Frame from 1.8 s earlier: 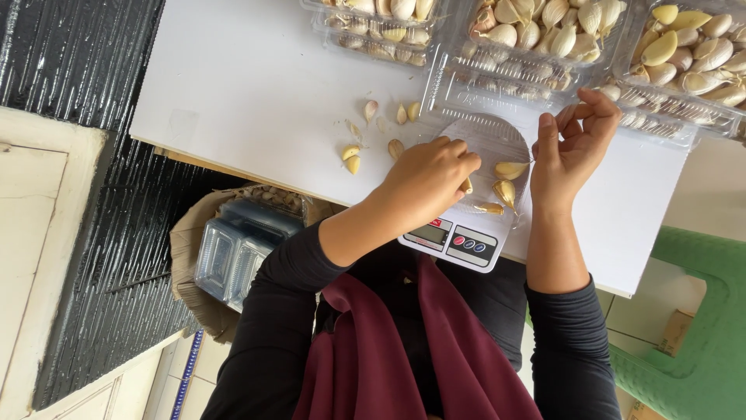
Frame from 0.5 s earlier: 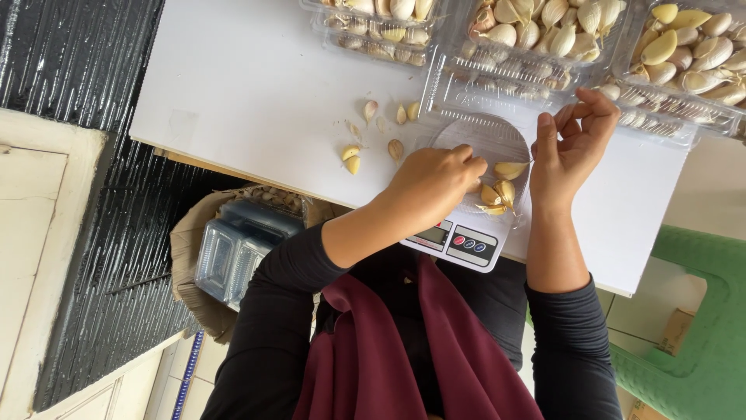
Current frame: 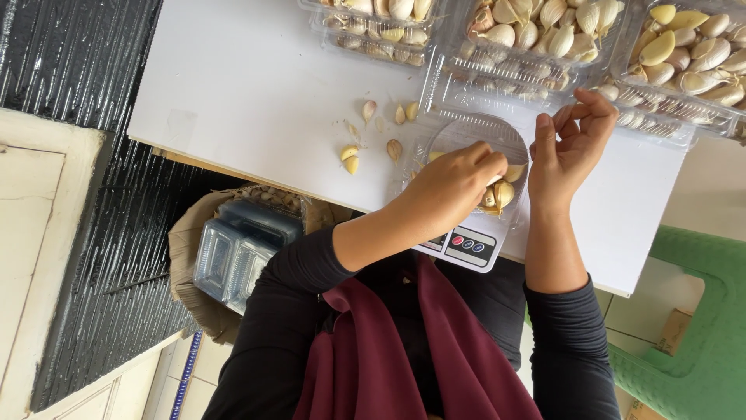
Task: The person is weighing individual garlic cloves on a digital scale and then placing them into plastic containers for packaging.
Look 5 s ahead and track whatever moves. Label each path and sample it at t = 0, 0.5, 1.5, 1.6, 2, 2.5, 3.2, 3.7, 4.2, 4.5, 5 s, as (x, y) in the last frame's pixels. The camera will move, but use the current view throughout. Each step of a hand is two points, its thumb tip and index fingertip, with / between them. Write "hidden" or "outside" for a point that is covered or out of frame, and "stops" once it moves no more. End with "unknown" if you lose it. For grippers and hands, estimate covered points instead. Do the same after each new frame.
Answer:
brown garlic clove: hidden hidden hidden hidden hidden hidden hidden (468, 193) (468, 197) (472, 208) (473, 208)
left hand: (472, 181)/(490, 181) (494, 176)/(490, 177) (448, 174)/(447, 177) (443, 178)/(462, 174) (458, 185)/(487, 179) (472, 183)/(508, 164) (469, 184)/(469, 176) (458, 186)/(473, 186) (453, 190)/(455, 194) (454, 202)/(460, 206) (464, 200)/(464, 192)

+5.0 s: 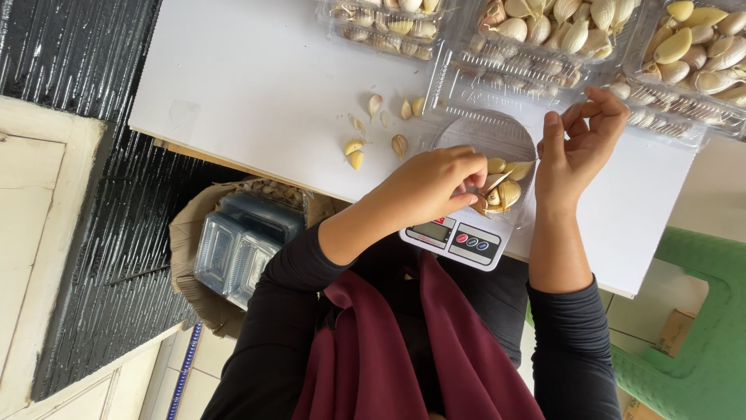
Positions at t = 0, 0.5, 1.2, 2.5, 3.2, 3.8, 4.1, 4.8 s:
left hand: (470, 196)/(471, 188) (469, 191)/(474, 177) (384, 170)/(366, 123) (400, 122)/(402, 113) (384, 119)/(388, 118) (389, 154)/(394, 146) (362, 128)/(360, 127) (445, 178)/(452, 166)
right hand: (554, 111)/(586, 97) (565, 113)/(592, 95) (523, 147)/(527, 143) (510, 157)/(502, 153) (475, 161)/(471, 141) (420, 149)/(417, 147) (474, 141)/(475, 133) (495, 160)/(494, 143)

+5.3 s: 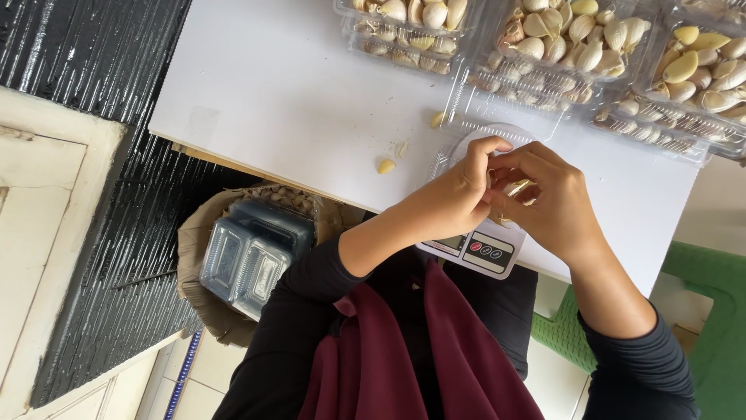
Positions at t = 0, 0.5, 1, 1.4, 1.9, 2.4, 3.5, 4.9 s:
left hand: (485, 200)/(513, 156) (463, 189)/(486, 151) (472, 189)/(488, 162) (484, 186)/(501, 160) (477, 197)/(511, 156) (445, 183)/(469, 158) (395, 155)/(400, 98) (503, 185)/(497, 157)
right hand: (482, 191)/(492, 173) (517, 190)/(514, 184) (498, 190)/(508, 182) (507, 180)/(499, 164) (495, 191)/(488, 180) (460, 186)/(452, 182) (459, 168)/(449, 162) (514, 186)/(512, 172)

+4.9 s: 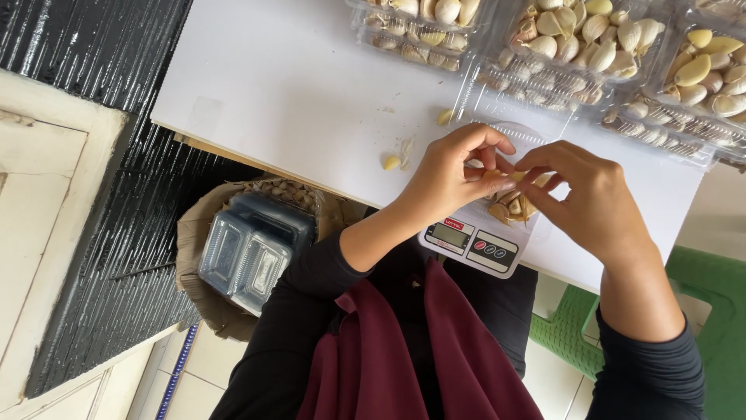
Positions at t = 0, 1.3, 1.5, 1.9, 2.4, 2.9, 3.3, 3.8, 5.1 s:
small yellow garlic clove: (445, 117) (445, 117) (445, 117) (445, 117) (445, 117) (409, 115) hidden hidden hidden
left hand: (511, 184)/(507, 156) (458, 186)/(470, 176) (457, 178)/(470, 174) (451, 182)/(470, 162) (408, 135)/(419, 113) (411, 120)/(407, 114) (395, 171)/(391, 163) (392, 168)/(392, 167) (494, 204)/(490, 204)
right hand: (521, 186)/(520, 172) (503, 190)/(494, 184) (495, 189)/(484, 183) (496, 185)/(492, 181) (488, 171)/(476, 159) (486, 168)/(477, 153) (490, 168)/(480, 153) (504, 175)/(493, 162) (503, 202)/(504, 191)

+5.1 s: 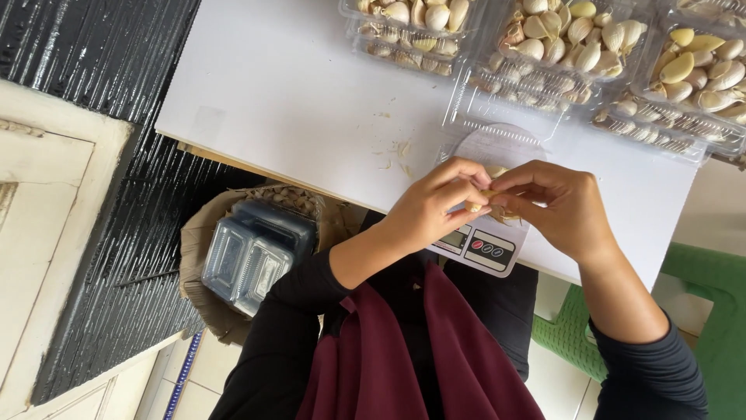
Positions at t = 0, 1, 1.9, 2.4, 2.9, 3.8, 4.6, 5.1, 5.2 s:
left hand: (487, 203)/(483, 203) (478, 189)/(473, 186) (471, 209)/(474, 187) (475, 204)/(475, 197) (398, 198)/(399, 194) (230, 259)/(202, 254) (224, 292)/(227, 309) (210, 292)/(217, 303) (214, 292)/(202, 300)
right hand: (496, 200)/(496, 190) (508, 190)/(506, 181) (495, 195)/(494, 188) (502, 193)/(500, 186) (476, 203)/(473, 197) (259, 254)/(268, 223) (247, 239)/(285, 215) (250, 265)/(275, 224) (248, 256)/(276, 224)

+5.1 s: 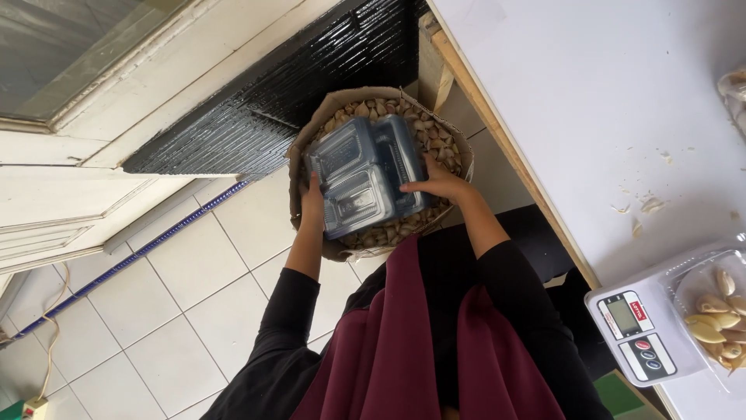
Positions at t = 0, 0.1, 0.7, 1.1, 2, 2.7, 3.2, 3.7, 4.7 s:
stack of empty clear plastic containers: (365, 175) (362, 173) (349, 165) (355, 164) stops
handful of garlic cloves: hidden hidden hidden hidden hidden hidden (436, 150) (439, 157) (601, 68)
left hand: (312, 170)/(301, 179) (316, 174)/(295, 169) (433, 173)/(432, 156) (418, 165)/(425, 144) (408, 162)/(408, 157) stops
right hand: (389, 187)/(418, 157) (392, 177)/(419, 156) (426, 167)/(413, 158) (432, 178)/(418, 156) (434, 197)/(418, 162) (438, 192)/(439, 187) (427, 166)/(423, 154) (425, 171)/(429, 163) (579, 94)/(585, 78)

